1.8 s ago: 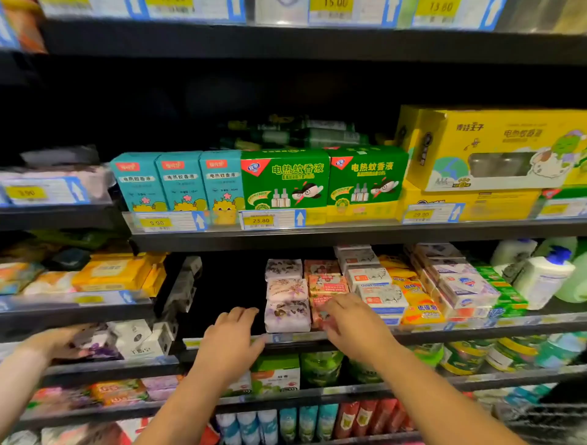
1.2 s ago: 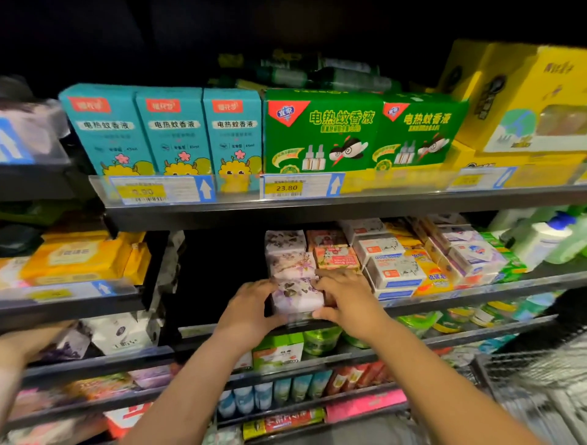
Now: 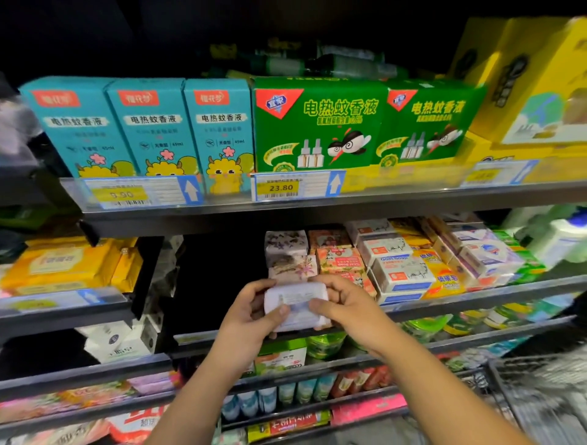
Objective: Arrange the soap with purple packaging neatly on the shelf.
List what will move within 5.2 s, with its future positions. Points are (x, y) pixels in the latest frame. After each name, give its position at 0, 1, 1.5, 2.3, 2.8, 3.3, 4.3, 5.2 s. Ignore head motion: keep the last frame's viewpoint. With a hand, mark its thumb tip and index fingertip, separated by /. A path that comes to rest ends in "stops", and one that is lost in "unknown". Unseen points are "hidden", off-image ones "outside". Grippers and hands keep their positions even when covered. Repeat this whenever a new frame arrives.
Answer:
purple floral wrapped soap bar: (296, 306) (284, 291) (293, 288) (295, 293) (290, 290) (298, 292) (248, 276) (225, 259)
left hand: (290, 310)/(281, 286) (274, 293)/(279, 282) (292, 304)/(288, 266) (289, 319)/(272, 275) (284, 307)/(280, 273) (281, 271)/(291, 287) (248, 298)/(237, 266) (238, 258)/(232, 243)
right hand: (308, 305)/(305, 291) (302, 297)/(300, 267) (317, 272)/(306, 266) (305, 309)/(304, 278) (309, 304)/(302, 268) (307, 274)/(308, 289) (290, 278)/(292, 242) (297, 286)/(290, 251)

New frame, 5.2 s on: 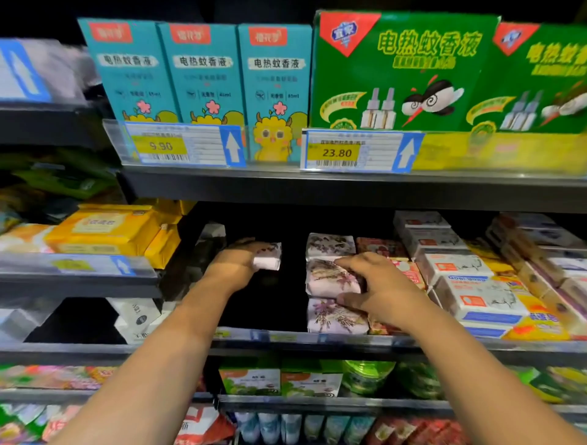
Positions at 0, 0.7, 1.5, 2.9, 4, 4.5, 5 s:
pale purple lavender-print soap bar: (332, 278) (329, 266) (319, 297) (308, 277) (329, 293) (327, 299) (312, 279)
left hand: (276, 257)/(273, 242) (284, 291)/(288, 253) (308, 354)/(307, 282) (297, 272)/(295, 270) (328, 333)/(321, 288) (311, 280)/(319, 302) (302, 300)/(297, 282)
right hand: (339, 296)/(335, 255) (337, 295)/(335, 261) (345, 297)/(334, 305) (323, 308)/(329, 275) (330, 322)/(331, 277) (340, 280)/(338, 307) (346, 299)/(330, 264)

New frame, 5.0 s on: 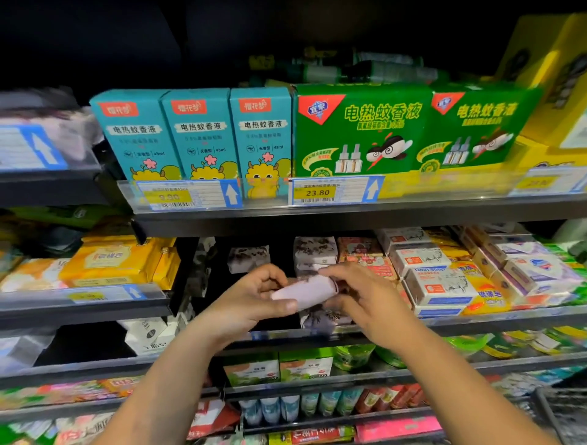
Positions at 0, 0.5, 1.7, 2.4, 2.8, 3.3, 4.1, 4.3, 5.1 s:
pale purple lavender-print soap bar: (305, 293) (261, 296) (253, 287) (250, 283) stops
purple floral wrapped soap bar: (315, 250) (315, 250) (314, 254) (316, 265) (308, 307) (304, 323) (318, 308) (330, 312) (326, 302)
left hand: (297, 307)/(291, 289) (256, 317)/(258, 285) (258, 304)/(251, 278) (252, 315)/(252, 320) (291, 325)/(282, 287) (293, 317)/(289, 294) (299, 314)/(300, 298) (314, 321)/(294, 287) (313, 307)/(305, 291)
right hand: (332, 299)/(317, 272) (316, 301)/(312, 272) (320, 268)/(328, 245) (318, 274)/(323, 248) (320, 303)/(320, 286) (329, 321)/(322, 306) (338, 305)/(328, 300) (337, 302)/(329, 294) (325, 331)/(320, 292)

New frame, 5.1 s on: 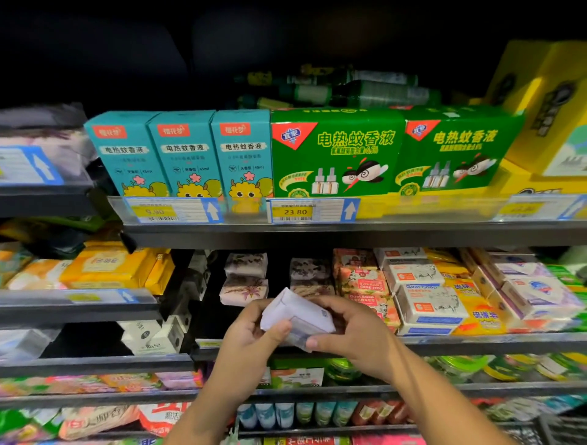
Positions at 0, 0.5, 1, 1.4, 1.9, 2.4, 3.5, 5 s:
purple floral wrapped soap bar: (298, 319) (322, 299) (314, 286) (329, 292) (325, 284) (283, 296) (254, 357) (241, 304)
purple floral wrapped soap bar: (309, 269) (309, 269) (309, 269) (309, 269) (309, 269) (309, 269) (307, 269) (316, 289)
left hand: (292, 321)/(287, 304) (309, 343)/(296, 300) (306, 330)/(296, 292) (302, 301)/(308, 318) (285, 319)/(296, 292) (281, 325)/(279, 284) (270, 310)/(259, 279) (273, 309)/(263, 281)
right hand: (304, 345)/(303, 306) (322, 337)/(324, 292) (323, 323)/(324, 279) (325, 299)/(327, 317) (314, 331)/(315, 294) (302, 328)/(292, 291) (308, 284)/(308, 244) (315, 292)/(323, 268)

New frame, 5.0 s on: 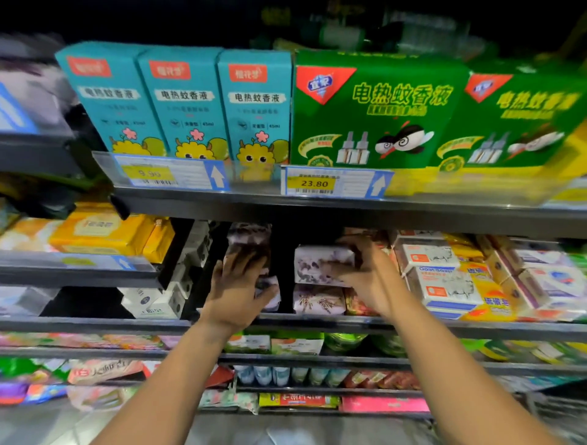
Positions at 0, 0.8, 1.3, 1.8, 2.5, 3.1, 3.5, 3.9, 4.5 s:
purple floral wrapped soap bar: (324, 265) (326, 292) (332, 290) (319, 286) (325, 289) (332, 288) (318, 287) (321, 297) (319, 281)
left hand: (278, 283)/(268, 253) (312, 303)/(312, 275) (324, 326)/(308, 262) (308, 295)/(304, 264) (325, 306)/(313, 272) (325, 319)/(313, 273) (310, 315)/(301, 276) (308, 278)/(307, 297) (309, 304)/(303, 255)
right hand: (324, 269)/(333, 245) (340, 303)/(337, 277) (342, 290)/(336, 277) (338, 281)/(326, 277) (329, 315)/(337, 278) (336, 314)/(346, 261) (335, 317)/(337, 268) (334, 274)/(333, 291) (336, 277)/(338, 261)

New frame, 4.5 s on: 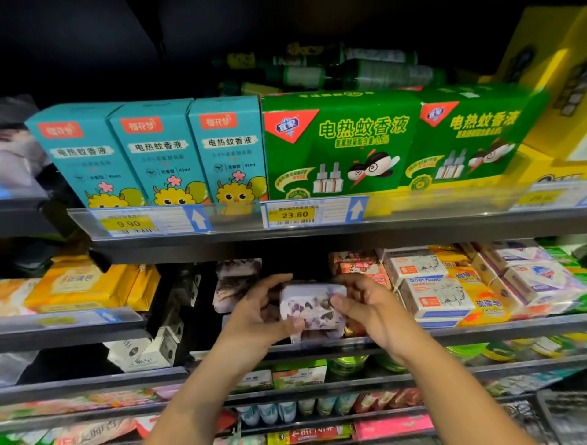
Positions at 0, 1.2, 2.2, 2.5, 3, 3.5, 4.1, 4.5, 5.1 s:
purple floral wrapped soap bar: (313, 308) (246, 270) (246, 263) stops
pale purple lavender-print soap bar: (309, 289) (309, 289) (307, 291) (310, 293) (327, 301) (331, 316) (333, 316) (323, 313) (338, 318)
left hand: (305, 333)/(294, 282) (248, 274)/(233, 247) (243, 267)/(230, 238) (245, 286)/(232, 269) (316, 319)/(313, 273) (332, 333)/(321, 293) (333, 346)/(326, 294) (303, 297)/(303, 299) (329, 342)/(332, 288)
right hand: (330, 300)/(329, 284) (305, 323)/(302, 292) (313, 293)/(305, 271) (314, 295)/(310, 279) (334, 291)/(332, 280) (353, 297)/(338, 293) (346, 296)/(337, 294) (345, 312)/(339, 288) (353, 294)/(344, 294)

